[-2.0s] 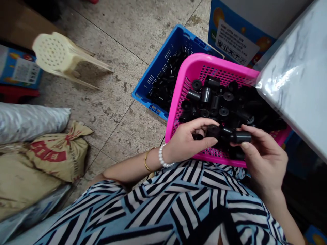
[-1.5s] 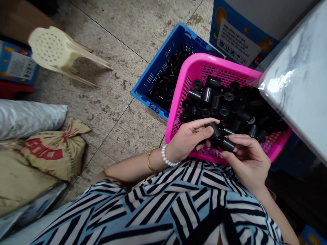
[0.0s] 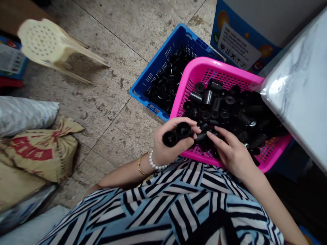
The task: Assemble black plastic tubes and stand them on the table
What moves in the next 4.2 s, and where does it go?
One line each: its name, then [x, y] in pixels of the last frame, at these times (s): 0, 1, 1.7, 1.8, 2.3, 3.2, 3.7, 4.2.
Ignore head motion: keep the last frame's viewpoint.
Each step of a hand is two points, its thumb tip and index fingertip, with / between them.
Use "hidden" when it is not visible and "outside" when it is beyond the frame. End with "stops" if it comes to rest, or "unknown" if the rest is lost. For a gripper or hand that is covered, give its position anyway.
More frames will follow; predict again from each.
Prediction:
black plastic tube: [170, 139] [173, 136] [175, 137] [175, 136] [175, 134] [185, 138] [185, 134] [183, 135]
black plastic tube: [183, 130] [186, 128] [188, 129] [188, 128] [187, 126] [199, 131] [199, 128] [197, 128]
black plastic tube: hidden hidden hidden hidden hidden [236, 135] [236, 137] [271, 146]
left hand: [196, 141]/[195, 125] [196, 138]/[195, 123] [198, 140]/[198, 123] [198, 138]/[197, 122] [198, 135]/[197, 120] [209, 141]/[206, 124] [207, 137]/[201, 123] [206, 138]/[199, 125]
right hand: [219, 145]/[209, 133] [218, 136]/[217, 135] [211, 131]/[211, 127] [210, 128]/[208, 125] [202, 137]/[200, 131] [217, 138]/[220, 126] [227, 138]/[217, 124] [250, 149]/[264, 133]

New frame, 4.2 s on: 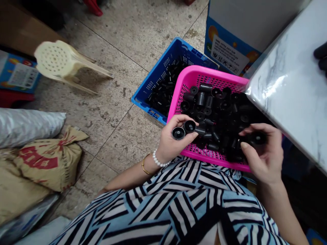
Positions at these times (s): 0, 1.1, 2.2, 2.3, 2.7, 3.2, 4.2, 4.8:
black plastic tube: [178, 133] [178, 133] [183, 148] [185, 147] [184, 142] [184, 143] [184, 143] [282, 90]
black plastic tube: [190, 127] [189, 126] [195, 145] [196, 143] [194, 137] [195, 138] [195, 139] [297, 89]
black plastic tube: [257, 138] [246, 143] [216, 139] [216, 139] [216, 139] [218, 141] [212, 145] outside
left hand: [199, 135]/[192, 124] [197, 133]/[195, 119] [203, 156]/[204, 140] [204, 157]/[204, 137] [202, 148]/[197, 130] [203, 152]/[199, 134] [202, 150]/[199, 134] [290, 101]/[304, 85]
right hand: [240, 143]/[250, 127] [229, 138]/[233, 137] [206, 135]/[206, 139] [205, 134]/[208, 138] [214, 138]/[211, 134] [221, 144]/[222, 135] [200, 151]/[205, 145] [324, 101]/outside

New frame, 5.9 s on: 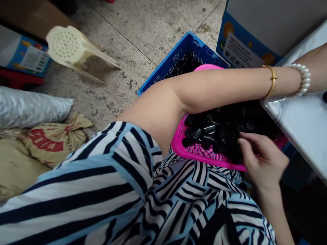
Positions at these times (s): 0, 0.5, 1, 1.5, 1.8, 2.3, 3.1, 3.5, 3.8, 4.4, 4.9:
black plastic tube: hidden hidden [216, 141] [207, 142] [208, 150] [204, 140] [206, 150] [196, 143] [196, 138] [201, 137] [195, 128]
left hand: outside/[310, 89] [211, 137]/[212, 131] [218, 151]/[219, 137] [209, 149]/[214, 138] [209, 157]/[218, 149] [207, 146]/[211, 135] [211, 157]/[219, 147] [210, 148]/[206, 148] [209, 142]/[209, 141] [211, 150]/[209, 138] [200, 138]/[205, 130]

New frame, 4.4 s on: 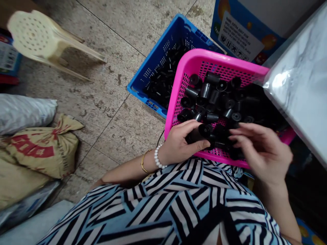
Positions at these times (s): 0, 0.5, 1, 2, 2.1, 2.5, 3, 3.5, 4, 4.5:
pink perforated plastic basket: [227, 109] [227, 109] [227, 109] [227, 112] [226, 112] [235, 121] [230, 119] [226, 128] [229, 127] [228, 123]
black plastic tube: [199, 133] [192, 124] [186, 124] [180, 132] [178, 129] [167, 117] [168, 93] [168, 102] [167, 101] [203, 131]
left hand: [212, 147]/[209, 134] [198, 135]/[204, 126] [193, 137]/[199, 126] [191, 139]/[193, 122] unknown
right hand: [231, 144]/[233, 125] [222, 135]/[218, 126] [214, 151]/[209, 149] [258, 145]/[272, 133] [256, 143]/[278, 130] [219, 131]/[241, 111] [263, 151]/[279, 140] [269, 163]/[276, 152] [216, 136]/[221, 114] [232, 148]/[226, 134]

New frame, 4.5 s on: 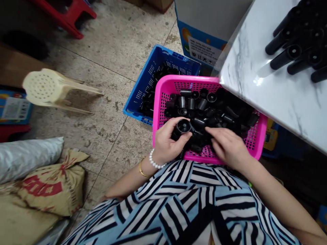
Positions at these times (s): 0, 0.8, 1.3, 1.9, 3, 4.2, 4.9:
black plastic tube: [181, 129] [184, 123] [181, 122] [183, 126] [188, 138] [188, 132] [176, 127]
left hand: [189, 132]/[185, 120] [193, 129]/[190, 119] [188, 125]/[186, 118] [190, 132]/[190, 114] [196, 141]/[195, 132] [202, 141]/[198, 125] [195, 132]/[188, 118]
right hand: [216, 140]/[206, 128] [204, 122]/[210, 118] [218, 129]/[220, 129] [204, 123]/[207, 118] [208, 142]/[209, 123] [198, 137]/[198, 125] [204, 116]/[201, 110]

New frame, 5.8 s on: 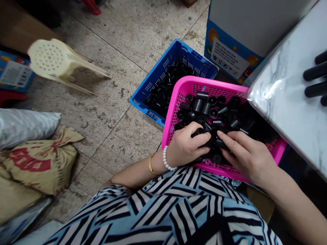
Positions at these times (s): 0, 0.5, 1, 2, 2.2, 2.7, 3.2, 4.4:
black plastic tube: [200, 137] [203, 138] [203, 140] [202, 145] [207, 151] [207, 148] [207, 155] outside
black plastic tube: [221, 142] [223, 146] [240, 142] [220, 130] [224, 138] [235, 136] hidden hidden
left hand: [209, 144]/[209, 137] [209, 145]/[209, 139] [212, 146]/[210, 134] [211, 161]/[216, 144] [214, 167]/[221, 151] [214, 158]/[218, 146] [214, 168]/[220, 154] [311, 137]/outside
right hand: [224, 149]/[218, 132] [223, 154]/[217, 134] [237, 144]/[235, 135] [219, 137]/[219, 128] [220, 144]/[216, 130] [230, 143]/[232, 121] [223, 152]/[219, 128] outside/[326, 122]

